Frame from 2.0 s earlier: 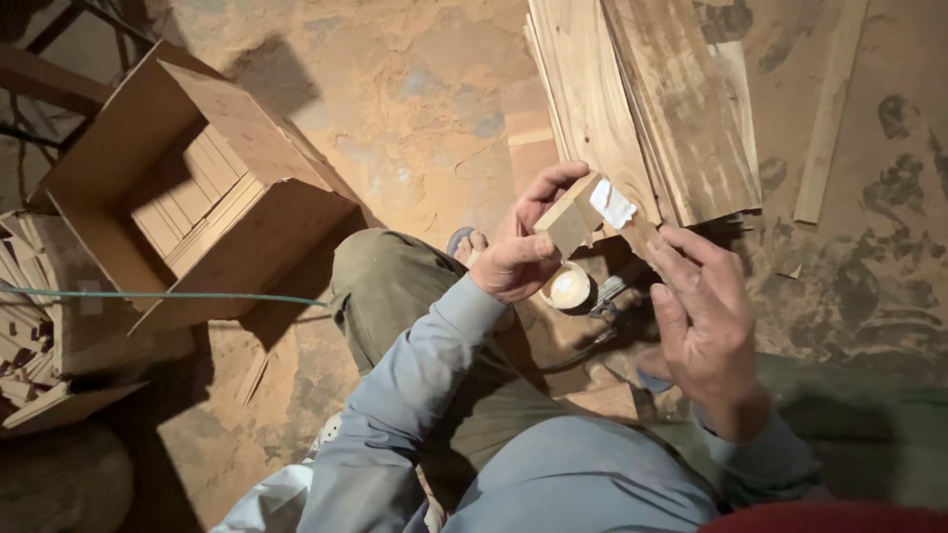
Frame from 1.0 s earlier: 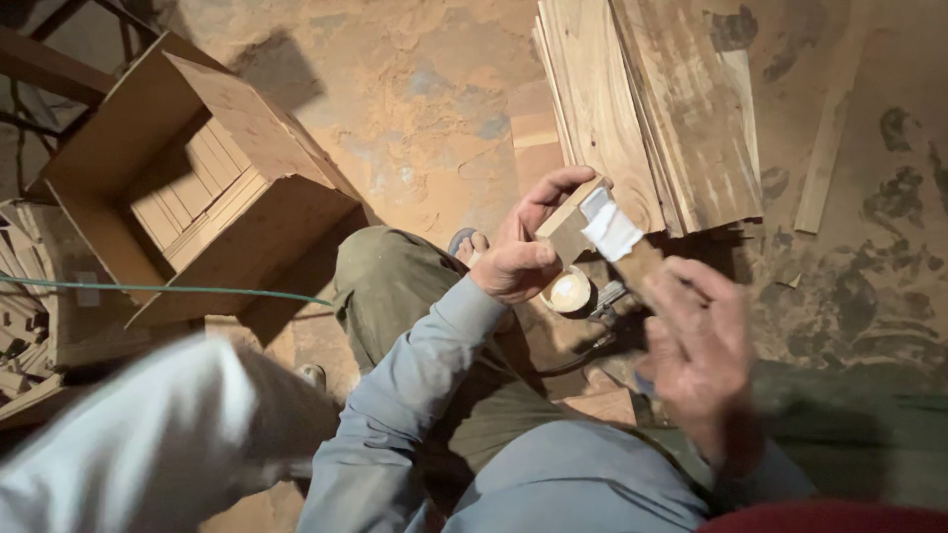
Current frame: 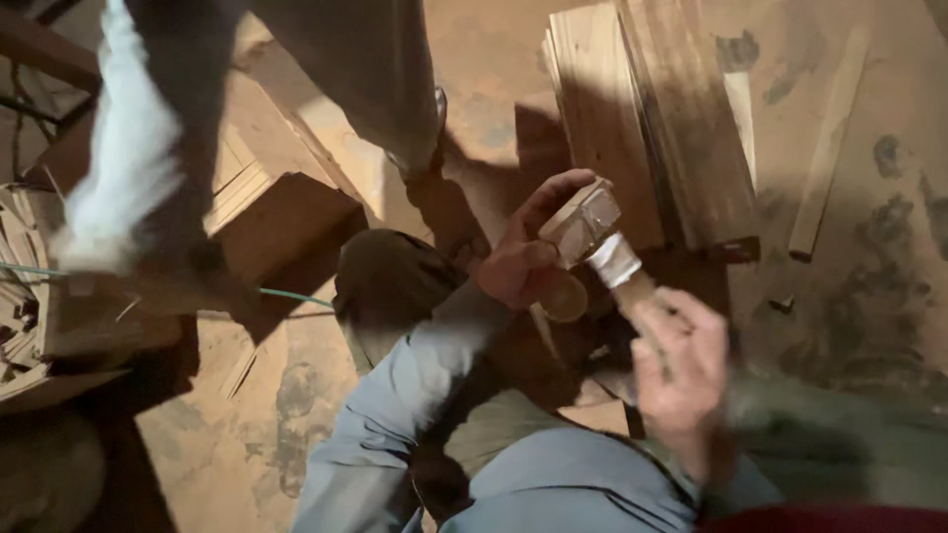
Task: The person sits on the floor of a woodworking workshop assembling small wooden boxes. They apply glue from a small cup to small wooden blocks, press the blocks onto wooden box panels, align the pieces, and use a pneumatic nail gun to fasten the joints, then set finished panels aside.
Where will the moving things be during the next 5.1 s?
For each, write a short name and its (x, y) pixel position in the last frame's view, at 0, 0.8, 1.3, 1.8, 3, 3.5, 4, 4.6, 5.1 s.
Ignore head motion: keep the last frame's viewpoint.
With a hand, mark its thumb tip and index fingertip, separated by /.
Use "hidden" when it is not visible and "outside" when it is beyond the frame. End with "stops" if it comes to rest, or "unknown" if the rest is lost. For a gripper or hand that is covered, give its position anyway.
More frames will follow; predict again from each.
small glued wooden block: (569, 235) (564, 212) (653, 236) (671, 232) (701, 174) stops
small glued wooden block: (595, 207) (581, 182) (664, 209) (695, 205) (725, 155) stops
small plain wooden spacer block: hidden hidden hidden hidden hidden hidden hidden (659, 311) (641, 262)
wooden glue spreader stick: (633, 290) (580, 305) hidden hidden (573, 311) stops
left hand: (550, 256)/(587, 179) (545, 213)/(566, 155) (646, 270)/(650, 181) (671, 259)/(671, 188) outside (581, 136)/(551, 154) (579, 199)/(605, 164) (592, 250)/(657, 202) (619, 290)/(648, 241)
right hand: (637, 328)/(644, 298) (590, 324)/(590, 320) (670, 306)/(718, 214) (663, 271)/(715, 189) (864, 192)/(877, 198) (698, 291)/(699, 295) (621, 309)/(611, 299) (643, 316)/(660, 295) (662, 273)/(650, 258)

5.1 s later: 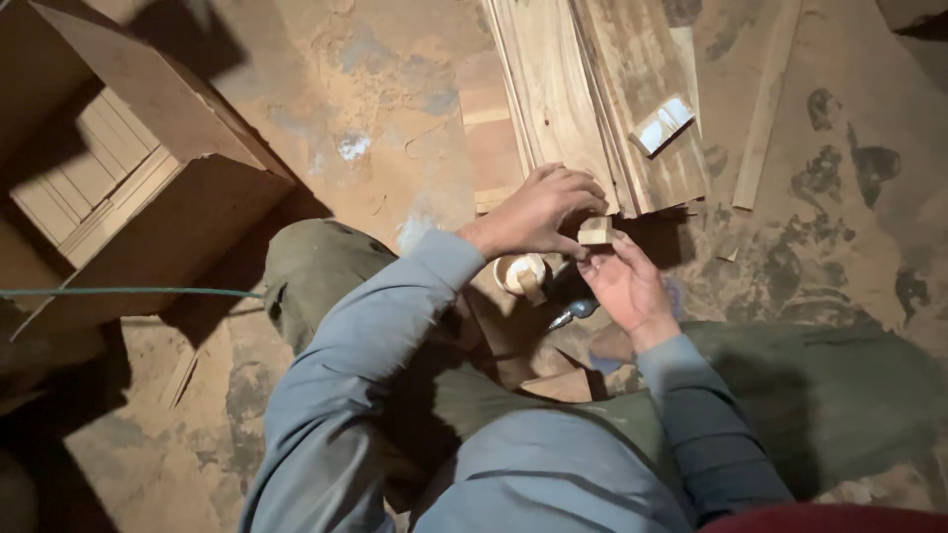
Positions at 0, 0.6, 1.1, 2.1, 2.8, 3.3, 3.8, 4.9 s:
small glued wooden block: (652, 135) (652, 135) (652, 135) (630, 163) (611, 177) (582, 183) (578, 200) (582, 201)
left hand: (575, 262)/(602, 209) (578, 241)/(576, 186) (583, 240)/(573, 182) (588, 243)/(580, 175) (589, 245)/(574, 168) (587, 246)/(564, 165) (586, 246)/(570, 175) (583, 243)/(569, 183)
right hand: (617, 241)/(604, 226) (598, 225)/(597, 220) (605, 230)/(604, 228) (633, 173)/(625, 140) (626, 189)/(603, 156) (605, 202)/(590, 197) (612, 202)/(582, 199) (595, 236)/(586, 209)

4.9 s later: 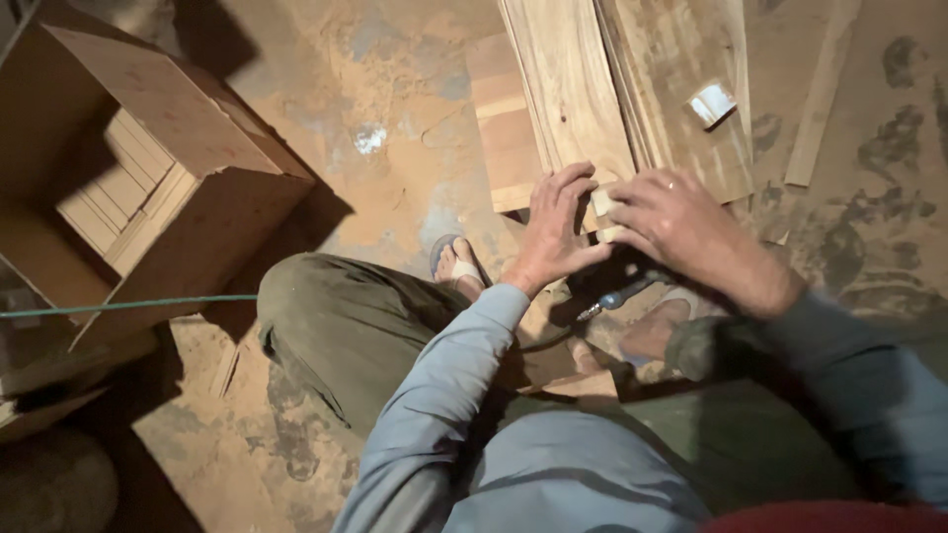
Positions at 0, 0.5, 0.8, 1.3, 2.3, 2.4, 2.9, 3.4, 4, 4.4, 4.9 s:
small plain wooden spacer block: (612, 234) hidden hidden hidden (601, 234) (600, 237) (618, 230) (623, 228) stops
blue pneumatic nail gun: (625, 292) (625, 292) hidden hidden (661, 277) (655, 274) (782, 267) (698, 236) (701, 217) (691, 218) (693, 230)
left hand: (609, 244)/(592, 181) (605, 239)/(594, 171) (613, 232)/(603, 170) (616, 206)/(606, 165) (598, 249)/(588, 185) (594, 255)/(586, 185) (614, 245)/(603, 178) (624, 244)/(611, 174) (631, 241)/(615, 169) stops
right hand: (620, 241)/(610, 212) (621, 237)/(617, 218) (609, 222)/(599, 200) (612, 214)/(598, 182) (658, 192)/(666, 190) (648, 213)/(657, 213) (790, 254)/(794, 243) (693, 249)/(714, 204) (687, 227)/(709, 184) (688, 235)/(712, 185) (681, 245)/(694, 198)

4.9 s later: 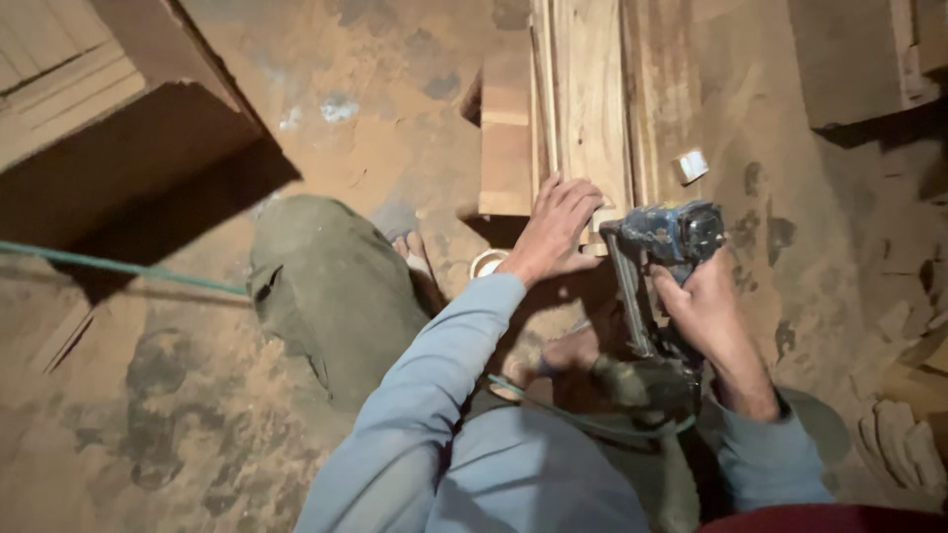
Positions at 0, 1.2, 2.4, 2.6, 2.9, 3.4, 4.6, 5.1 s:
small glued wooden block: (604, 219) (601, 220) (601, 220) (601, 220) (601, 220) (601, 220) hidden (424, 121)
small plain wooden spacer block: (595, 249) hidden (456, 149) (432, 137) (391, 117) (673, 265) (635, 278) (610, 304)
blue pneumatic nail gun: (664, 261) (603, 304) (599, 294) stops
light wooden panel: (590, 101) (590, 101) (590, 101) (590, 101) (590, 101) (590, 101) (542, 161) (550, 213)
left hand: (596, 261)/(600, 198) (585, 244)/(568, 192) (452, 154)/(435, 135) (463, 145)/(460, 119) (397, 94)/(396, 104) (670, 268)/(656, 256) (413, 175)/(454, 126) (394, 47)/(398, 37)
right hand: (655, 270)/(673, 234) (601, 267)/(597, 268) (527, 346)/(520, 343) (521, 362)/(510, 348) (545, 332)/(539, 319) (673, 294)/(695, 254) (640, 252)/(630, 247) (612, 308)/(636, 275)

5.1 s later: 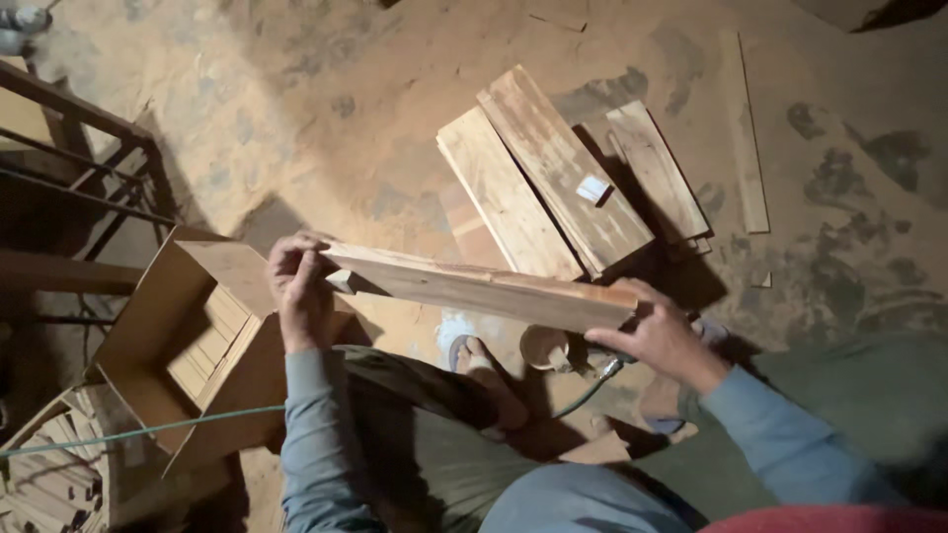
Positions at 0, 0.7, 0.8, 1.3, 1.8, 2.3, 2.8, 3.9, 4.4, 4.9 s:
small glued wooden block: (342, 280) (450, 188) (449, 182) (458, 142) stops
small glued wooden block: (594, 190) (594, 190) (594, 190) (594, 190) (594, 190) (594, 190) (594, 190) (658, 246) (599, 301) (592, 292)
small plain wooden spacer block: (611, 335) (601, 379) (597, 376) (591, 344) (586, 311) (576, 298) (573, 299) (568, 289) (577, 306) (569, 299)
light wooden panel: (477, 289) (524, 257) (524, 251) (509, 204) stops
left hand: (312, 250)/(312, 244) (395, 160)/(384, 145) (418, 171)/(405, 159) (493, 196)/(461, 167) (515, 257)/(490, 223) (572, 328)/(559, 286) (571, 319)/(561, 282) (551, 330)/(586, 286) (571, 304)/(572, 284) (573, 315)/(558, 287)
right hand: (591, 340)/(606, 300) (595, 343)/(580, 340) (587, 341)/(574, 337) (551, 299)/(543, 307) (578, 326)/(580, 297) (564, 316)/(576, 276) (606, 241)/(623, 207) (659, 269)/(662, 235) (612, 312)/(611, 297) (605, 302)/(608, 286)

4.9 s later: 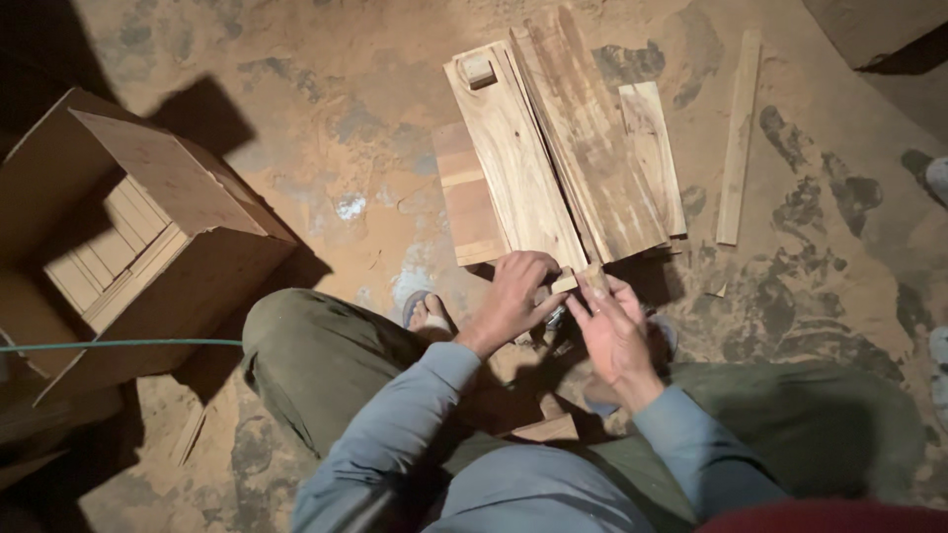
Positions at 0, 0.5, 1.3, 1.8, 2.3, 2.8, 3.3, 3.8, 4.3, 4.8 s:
small glued wooden block: (592, 283) (597, 275) (563, 249) (557, 254) (555, 260) (552, 259) (551, 259) (551, 260) stops
blue pneumatic nail gun: (632, 310) (632, 310) (632, 310) (632, 310) (632, 310) (632, 310) (632, 310) (632, 310) (609, 320) (603, 325)
left hand: (563, 300)/(555, 268) (561, 299)/(555, 255) (566, 301)/(546, 228) (565, 300)/(553, 239) (562, 301)/(547, 243) (561, 297)/(544, 244) (552, 299)/(543, 244) (556, 299)/(542, 245) (556, 301)/(541, 247) (557, 312)/(543, 256)
right hand: (599, 294)/(603, 277) (597, 292)/(608, 253) (558, 252)/(577, 233) (557, 260)/(566, 239) (569, 277)/(584, 251) (551, 298)/(573, 279) (549, 300)/(572, 282) (549, 298)/(572, 280) (603, 301)/(608, 301) (612, 289)/(610, 294)

